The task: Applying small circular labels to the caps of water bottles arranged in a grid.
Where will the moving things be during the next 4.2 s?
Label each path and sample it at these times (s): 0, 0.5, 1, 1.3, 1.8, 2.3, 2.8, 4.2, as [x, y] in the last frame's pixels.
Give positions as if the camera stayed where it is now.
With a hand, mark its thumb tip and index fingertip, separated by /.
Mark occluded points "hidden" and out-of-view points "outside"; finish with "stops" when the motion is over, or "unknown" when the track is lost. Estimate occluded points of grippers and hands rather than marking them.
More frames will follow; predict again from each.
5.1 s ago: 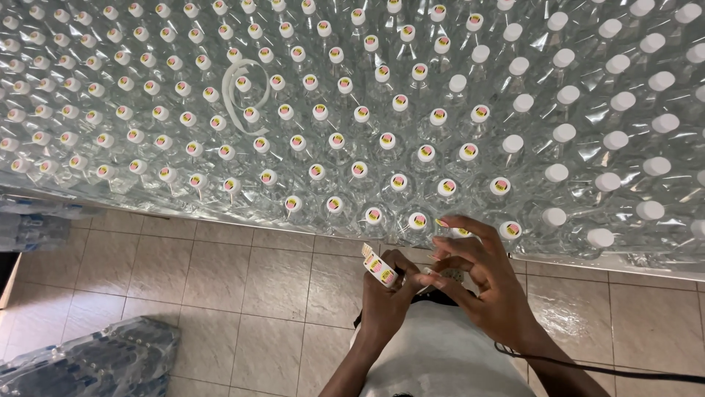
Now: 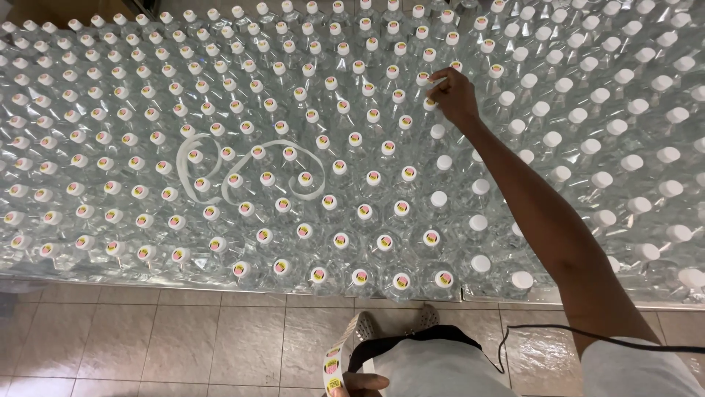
strip of round labels: hidden hidden [321, 364] [342, 340] [347, 349] [384, 370] outside outside
right hand: [431, 92]/[430, 82] [443, 125]/[441, 130] [441, 127]/[443, 111] [437, 158]/[424, 158] [354, 376]/[353, 371] outside outside outside

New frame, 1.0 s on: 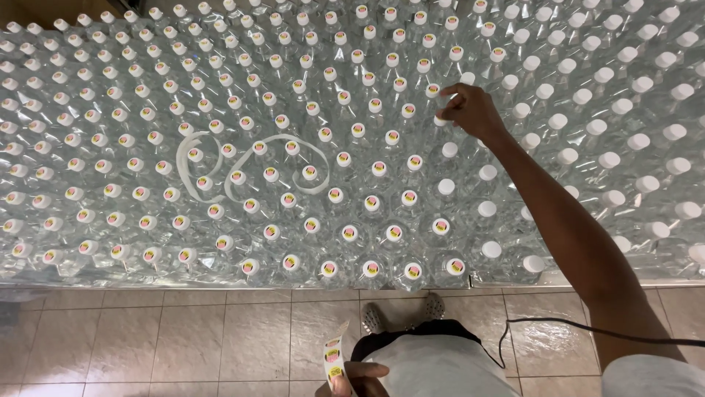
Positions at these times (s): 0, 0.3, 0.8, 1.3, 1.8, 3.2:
strip of round labels: [334, 357] [354, 332] [359, 341] [398, 359] outside outside
left hand: [336, 374]/[384, 372] [359, 352]/[393, 342] [324, 343]/[373, 328] [396, 341]/[422, 338] outside outside/[551, 396]
right hand: [439, 114]/[440, 98] [437, 145]/[424, 146] [368, 367]/[366, 362] outside outside outside

